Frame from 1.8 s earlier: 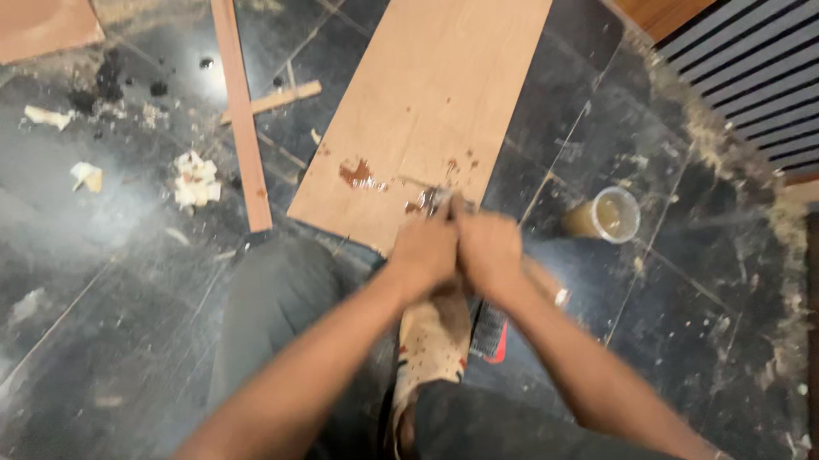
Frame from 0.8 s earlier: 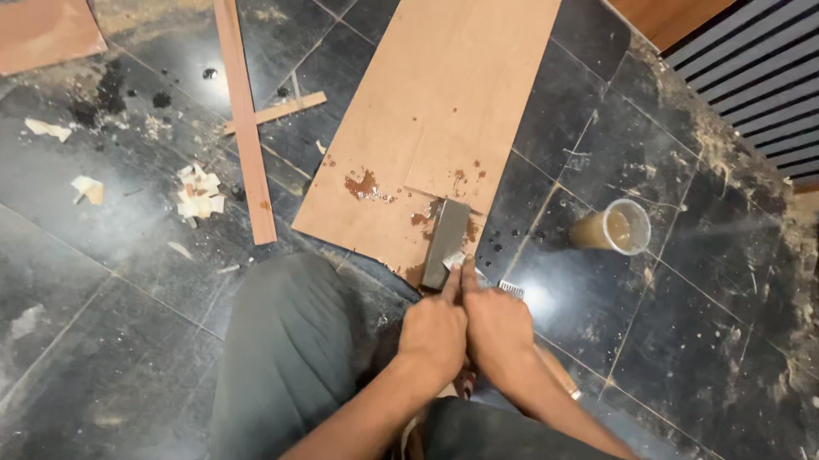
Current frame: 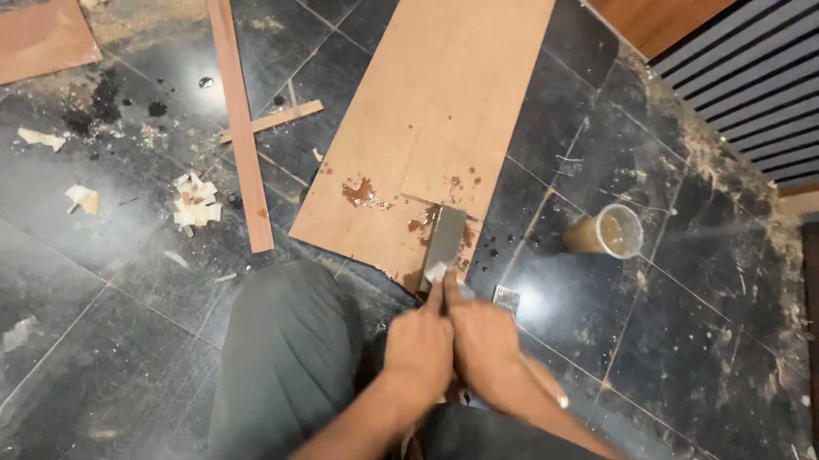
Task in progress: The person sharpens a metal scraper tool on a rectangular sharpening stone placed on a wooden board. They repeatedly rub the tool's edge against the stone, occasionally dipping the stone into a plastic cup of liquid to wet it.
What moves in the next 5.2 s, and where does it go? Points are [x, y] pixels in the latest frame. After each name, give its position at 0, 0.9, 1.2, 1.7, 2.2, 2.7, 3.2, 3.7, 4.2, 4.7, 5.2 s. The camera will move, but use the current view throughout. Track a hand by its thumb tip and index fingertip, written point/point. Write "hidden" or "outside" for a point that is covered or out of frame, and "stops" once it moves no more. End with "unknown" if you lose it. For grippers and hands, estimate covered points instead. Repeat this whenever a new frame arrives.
wide metal chisel with wooden handle: [496, 332] [503, 329] [501, 335] [495, 339] [500, 308] [515, 270] [512, 269] [537, 200] [582, 239] [570, 254] [576, 250]
left hand: [435, 334]/[437, 311] [454, 304]/[452, 274] [450, 318]/[455, 270] [449, 323]/[445, 266] [451, 304]/[449, 281] [463, 297]/[460, 268] [456, 285]/[456, 259] [539, 254]/[518, 176] [561, 293]/[533, 293] [543, 284]/[503, 283] [539, 286]/[499, 283]
right hand: [463, 296]/[459, 244] [470, 297]/[466, 260] [471, 308]/[465, 266] [459, 304]/[458, 253] [455, 293]/[450, 270] [483, 280]/[483, 229] [483, 270]/[474, 214] [531, 165]/[523, 139] [634, 234]/[622, 188] [639, 247]/[639, 209] [653, 246]/[664, 201]

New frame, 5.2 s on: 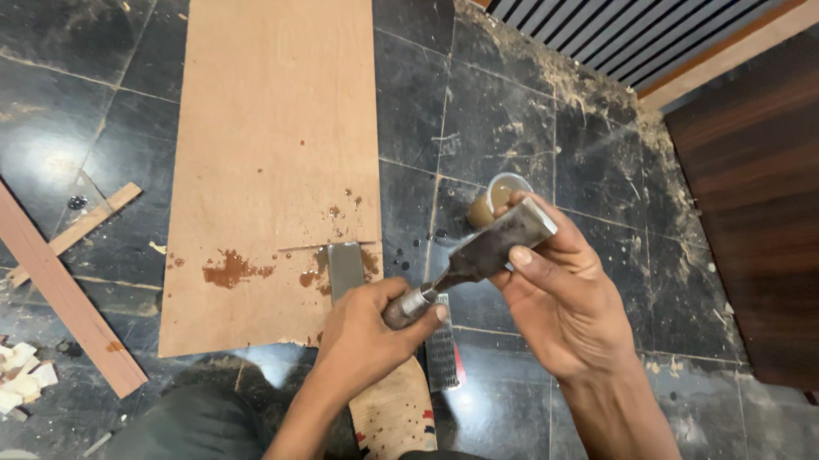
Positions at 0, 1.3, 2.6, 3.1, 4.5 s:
wide metal chisel with wooden handle: [454, 273] [430, 275] [426, 276] [425, 281] [444, 278]
left hand: [439, 319]/[401, 330] [401, 304]/[370, 307] [398, 307]/[370, 308] [395, 307]/[369, 306] [411, 316]/[388, 317]
right hand: [516, 254]/[510, 198] [521, 254]/[512, 221] [528, 255]/[527, 230] [528, 255]/[518, 239] [529, 222]/[518, 219]

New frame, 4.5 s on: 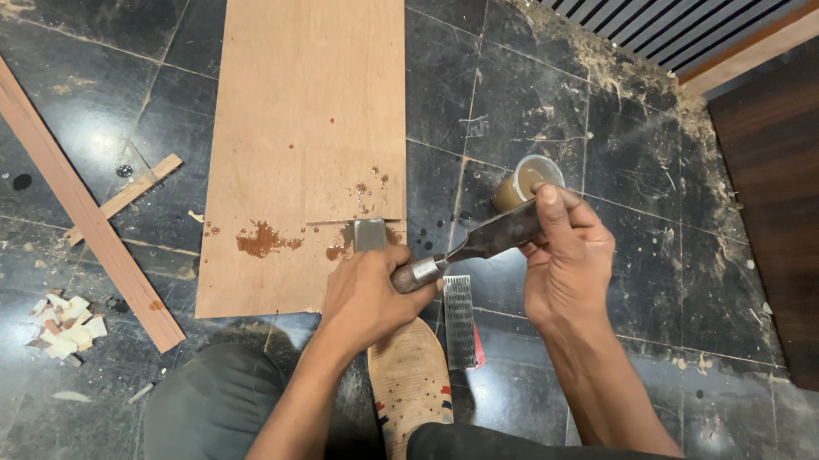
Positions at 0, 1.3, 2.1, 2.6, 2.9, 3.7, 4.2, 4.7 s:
wide metal chisel with wooden handle: [463, 249] [400, 212] [362, 259] [366, 260] [368, 261] [352, 240] [323, 200] [304, 174]
left hand: [430, 286]/[407, 285] [384, 251]/[365, 245] [339, 295]/[317, 283] [331, 310]/[322, 288] [334, 306]/[321, 272] [328, 284]/[320, 259] [312, 253]/[297, 241] [298, 231]/[280, 225]
right hand: [552, 196]/[541, 193] [524, 187]/[524, 177] [383, 286]/[379, 230] [413, 272]/[427, 209] [414, 269]/[431, 204] [412, 282]/[431, 219] [437, 247]/[431, 231] [439, 260]/[436, 247]

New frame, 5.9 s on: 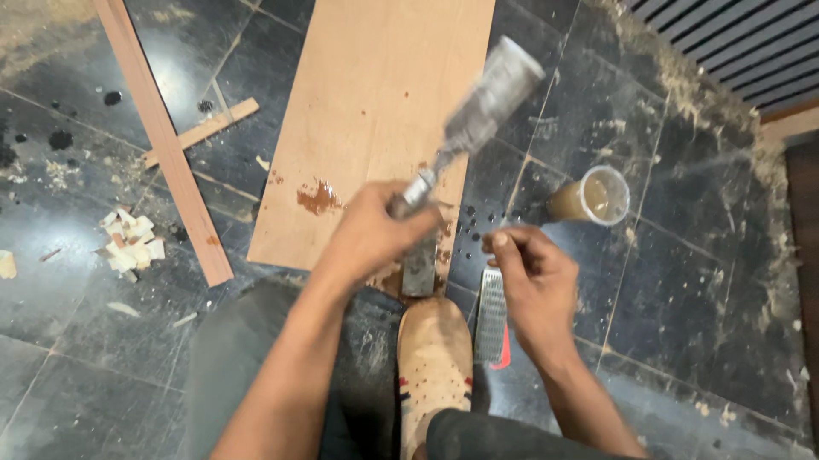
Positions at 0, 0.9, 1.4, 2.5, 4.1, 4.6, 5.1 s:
wide metal chisel with wooden handle: [445, 153] [468, 220] [504, 254] [504, 255] [431, 185] [386, 160] [378, 160]
left hand: [443, 227]/[434, 231] [450, 237]/[428, 245] [466, 275]/[459, 265] [468, 271]/[453, 266] [424, 219]/[410, 227] [384, 191]/[368, 212] [384, 190]/[366, 212]
right hand: [497, 239]/[487, 237] [478, 279]/[477, 249] [590, 252]/[586, 213] [629, 248]/[618, 212] [730, 299]/[727, 280] [483, 264]/[479, 245] [464, 275]/[458, 261]

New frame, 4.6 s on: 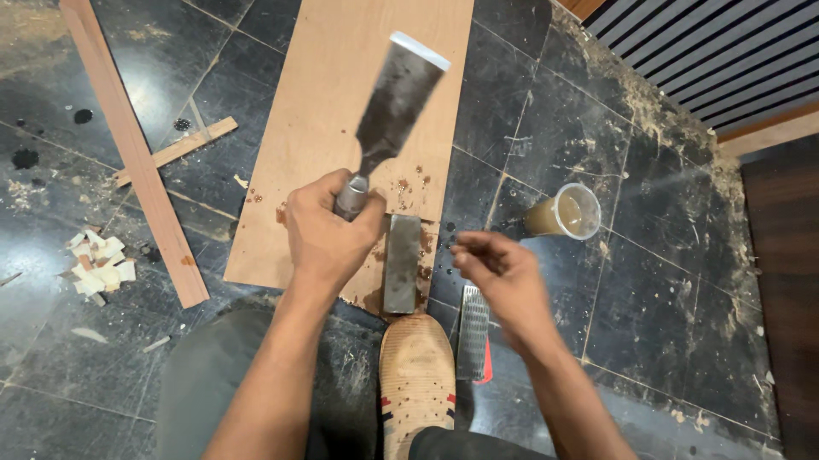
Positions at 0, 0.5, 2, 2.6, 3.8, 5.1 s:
wide metal chisel with wooden handle: [371, 157] [363, 157] [348, 140] [345, 139] [351, 124] [344, 128]
gray rectangular sharpening stone: [402, 263] [402, 263] [402, 263] [410, 258] [546, 188] [403, 253]
left hand: [370, 189]/[354, 211] [370, 188]/[351, 211] [359, 175]/[343, 201] [355, 177]/[339, 202] [360, 169]/[344, 193] [343, 174]/[329, 195]
right hand: [472, 262]/[468, 242] [453, 273]/[448, 259] [419, 273]/[439, 224] [405, 254]/[473, 186] [549, 202]/[637, 157] [385, 280]/[428, 233]

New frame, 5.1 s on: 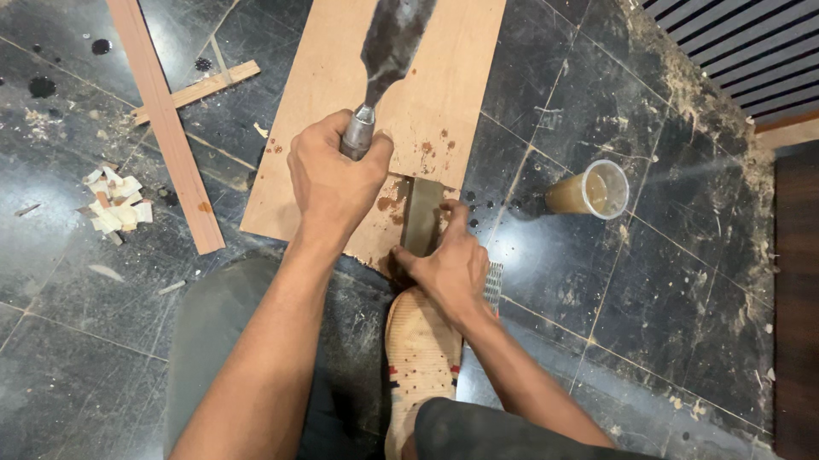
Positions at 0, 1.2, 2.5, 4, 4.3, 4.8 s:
wide metal chisel with wooden handle: [376, 87] [520, 265] [524, 281] [377, 156] [364, 146] [377, 148]
left hand: [371, 136]/[354, 157] [533, 330]/[496, 295] [413, 309]/[431, 240] [396, 184]/[387, 165] [401, 167]/[390, 148] [389, 175]/[376, 155]
right hand: [401, 250]/[448, 207] [512, 231]/[509, 211] [505, 254]/[524, 218] [631, 153]/[598, 177] [424, 303]/[420, 249] [413, 311]/[417, 246]

